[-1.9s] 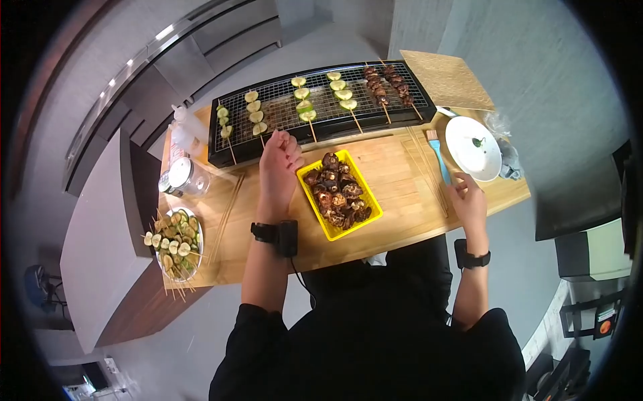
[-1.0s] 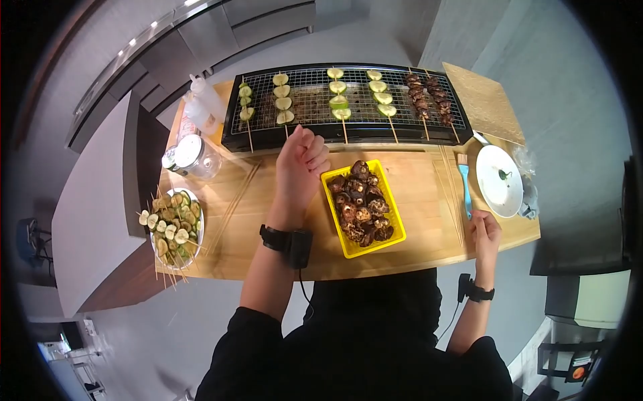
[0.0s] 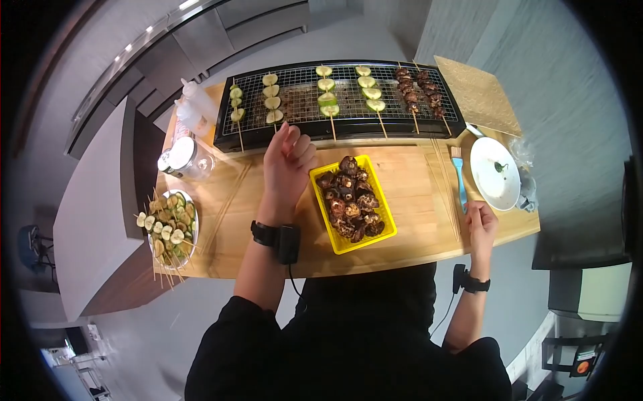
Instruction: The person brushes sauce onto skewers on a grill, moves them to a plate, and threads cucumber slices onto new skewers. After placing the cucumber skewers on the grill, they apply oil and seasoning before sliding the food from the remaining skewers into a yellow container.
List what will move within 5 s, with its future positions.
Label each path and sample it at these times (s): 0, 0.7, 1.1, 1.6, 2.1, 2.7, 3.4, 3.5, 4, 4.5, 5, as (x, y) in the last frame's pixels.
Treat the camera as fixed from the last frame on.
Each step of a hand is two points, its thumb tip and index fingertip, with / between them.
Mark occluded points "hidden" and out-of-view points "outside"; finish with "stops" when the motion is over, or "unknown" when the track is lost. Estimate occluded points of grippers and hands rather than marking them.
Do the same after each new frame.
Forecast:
bamboo skewer: hidden hidden hidden hidden hidden hidden (441, 192) (441, 192) (441, 192) (450, 194) (435, 126)
left hand: (285, 124)/(287, 146) (285, 125)/(284, 151) (283, 124)/(283, 150) (284, 125)/(284, 152) (275, 126)/(277, 150) (284, 126)/(285, 152) (290, 127)/(293, 148) (293, 127)/(300, 144) (344, 162)/(349, 153) (346, 169)/(349, 156) (346, 167)/(341, 152)
right hand: (473, 203)/(467, 208) (476, 204)/(468, 212) (477, 203)/(470, 212) (476, 203)/(469, 213) (475, 204)/(468, 211) (474, 194)/(467, 201) (445, 177)/(441, 182) (447, 188)/(447, 187) (447, 210)/(454, 210) (460, 219)/(462, 217) (434, 165)/(436, 163)

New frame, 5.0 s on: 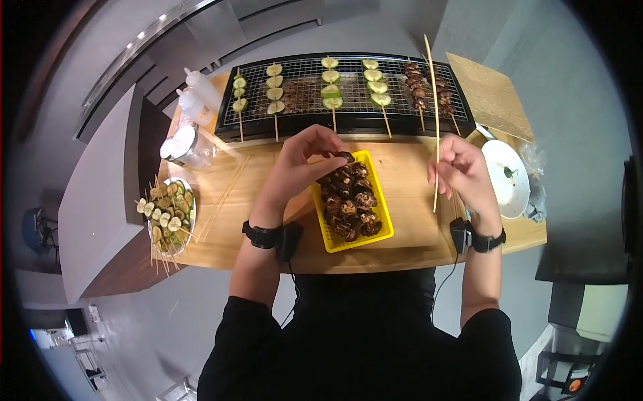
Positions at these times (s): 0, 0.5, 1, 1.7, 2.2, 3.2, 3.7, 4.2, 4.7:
bamboo skewer: (437, 122) (384, 128) (360, 152) (361, 153) (363, 154) (360, 152) (356, 151) stops
small brown shiitake mushroom: (344, 158) (295, 117) (293, 111) (296, 112) (296, 113) (299, 116) (307, 122) (323, 131) (308, 124)
left hand: (343, 162)/(338, 146) (279, 121)/(273, 111) (283, 124)/(272, 112) (289, 124)/(279, 116) (290, 125)/(279, 116) (285, 122)/(279, 117) (289, 122)/(296, 105) (297, 127)/(308, 122) (292, 124)/(296, 118)
right hand: (437, 165)/(439, 164) (412, 162)/(408, 158) (398, 176)/(389, 170) (395, 175)/(386, 170) (396, 174)/(388, 169) (393, 176)/(386, 170) (393, 177)/(386, 171) (393, 175)/(385, 170) (394, 172)/(386, 176)

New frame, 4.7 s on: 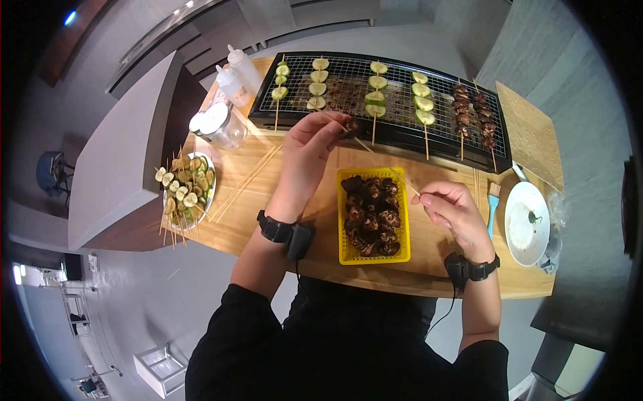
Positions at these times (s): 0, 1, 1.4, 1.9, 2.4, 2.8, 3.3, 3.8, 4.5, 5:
bamboo skewer: (392, 165) (411, 131) (412, 124) (405, 123) (398, 126) (394, 131) (388, 137) (378, 149) stops
small brown shiitake mushroom: (348, 128) (429, 172) (432, 172) (428, 173) (425, 175) (423, 178) (420, 181) stops
dark shiitake mushroom: hidden (372, 188) (373, 180) (348, 127) (327, 110) (317, 111) (313, 102) (309, 102) stops
left hand: (332, 126)/(337, 121) (374, 203)/(384, 187) (371, 191)/(378, 170) (354, 137)/(352, 115) (317, 117)/(327, 98) (297, 110)/(314, 97) (313, 115)/(308, 89) (312, 115)/(303, 90) (305, 113)/(301, 89) (306, 113)/(298, 89)
right hand: (425, 198)/(416, 199) (443, 179)/(434, 183) (446, 180)/(437, 183) (441, 183)/(434, 183) (439, 181)/(429, 185) (436, 185)/(427, 190) (433, 187)/(425, 193) (430, 192)/(420, 195) stops

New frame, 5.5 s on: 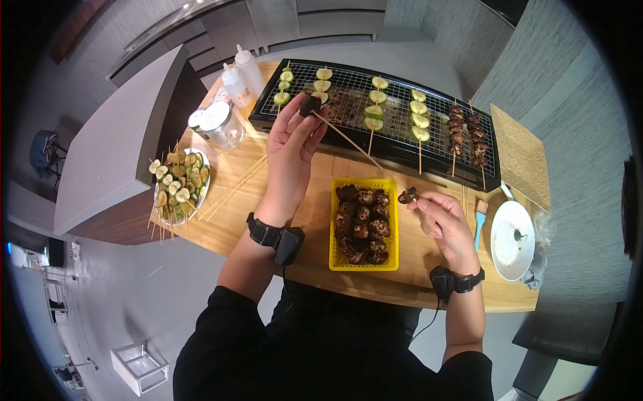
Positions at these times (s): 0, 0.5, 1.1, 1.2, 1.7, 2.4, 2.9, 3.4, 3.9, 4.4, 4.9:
bamboo skewer: (374, 161) (375, 161) (375, 161) (375, 161) (381, 161) (385, 162) (395, 159) (396, 159) (414, 136) (395, 139) (373, 149)
small brown shiitake mushroom: (408, 195) (408, 195) (407, 195) (407, 196) (408, 193) (407, 189) (414, 186) (415, 186) (430, 175) (422, 184) (408, 189)
dark shiitake mushroom: (310, 105) (313, 106) (316, 109) (319, 111) (356, 132) (400, 183) (408, 180) (410, 180) (427, 169) (418, 177) (403, 184)
large brown shiitake mushroom: (346, 192) (346, 192) (346, 192) (346, 192) (346, 192) (346, 192) (346, 192) (356, 171) (369, 146) (325, 116) (312, 110)
left hand: (310, 120)/(303, 95) (309, 118)/(306, 96) (310, 120)/(308, 96) (310, 120)/(311, 98) (346, 139)/(356, 119) (369, 172)/(377, 167) (342, 198)/(362, 194) (350, 198)/(366, 194) (371, 161)/(380, 139) (318, 115)/(321, 101) (294, 108)/(312, 105)
right hand: (422, 202)/(409, 205) (421, 202)/(409, 205) (420, 203)/(410, 206) (420, 203)/(410, 206) (421, 202)/(409, 204) (420, 203)/(409, 200) (428, 202)/(416, 198) (428, 198)/(415, 194) (440, 192)/(430, 187) (434, 196)/(425, 196) (422, 200)/(412, 201)

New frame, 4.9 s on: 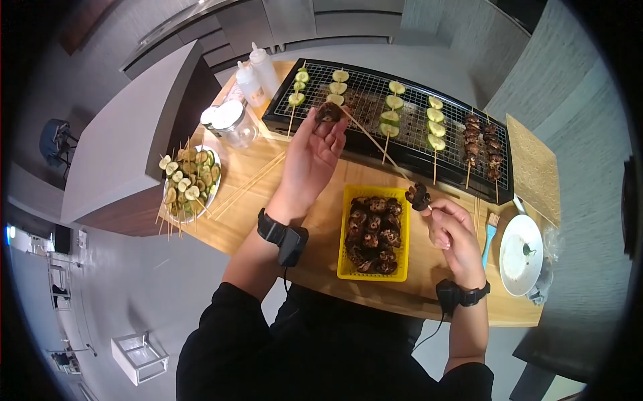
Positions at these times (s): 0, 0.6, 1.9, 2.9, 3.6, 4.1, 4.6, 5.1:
large brown shiitake mushroom: (328, 113) (323, 112) (327, 112) (329, 112) (331, 114) (332, 115) (359, 135) (388, 171)
left hand: (309, 111)/(328, 109) (306, 110)/(325, 108) (310, 112)/(326, 100) (312, 111)/(328, 100) (315, 112)/(330, 99) (314, 113)/(330, 102) (345, 132)/(357, 113) (385, 174)/(395, 146)

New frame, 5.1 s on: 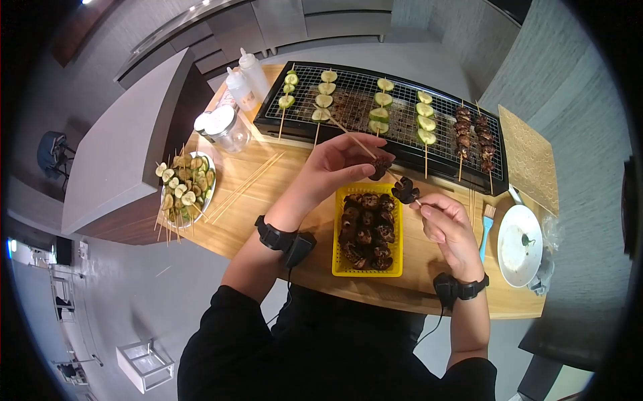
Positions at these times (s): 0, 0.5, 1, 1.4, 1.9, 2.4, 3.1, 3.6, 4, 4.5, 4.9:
bamboo skewer: (380, 162) (379, 163) (373, 164) (396, 139) (395, 146) (395, 144) (391, 140) (376, 156) stops
small brown shiitake mushroom: (410, 194) (410, 195) (411, 198) (427, 186) (426, 190) (425, 188) (424, 188) (415, 194) stops
dark shiitake mushroom: (404, 188) (403, 190) (403, 192) (419, 179) (418, 182) (417, 180) (417, 181) (405, 188) stops
large brown shiitake mushroom: (379, 167) (382, 171) (390, 183) (408, 166) (407, 168) (406, 167) (406, 168) (394, 178) stops
brown shiitake mushroom with pale stem: hidden hidden hidden hidden hidden (352, 228) (330, 118) (321, 102) (315, 106) stops
left hand: (373, 169)/(382, 141) (376, 176)/(386, 143) (382, 191)/(397, 152) (360, 216)/(371, 183) (352, 246)/(362, 219) (350, 247)/(362, 226) (328, 129)/(328, 104) (311, 119)/(311, 97) (305, 116)/(308, 97) (304, 117)/(305, 96) (303, 118)/(303, 96)
right hand: (424, 210)/(416, 206) (425, 208)/(415, 206) (425, 207)/(412, 210) (439, 200)/(424, 199) (439, 202)/(424, 199) (438, 200)/(424, 197) (436, 199)/(423, 200) (429, 203)/(414, 204) unknown

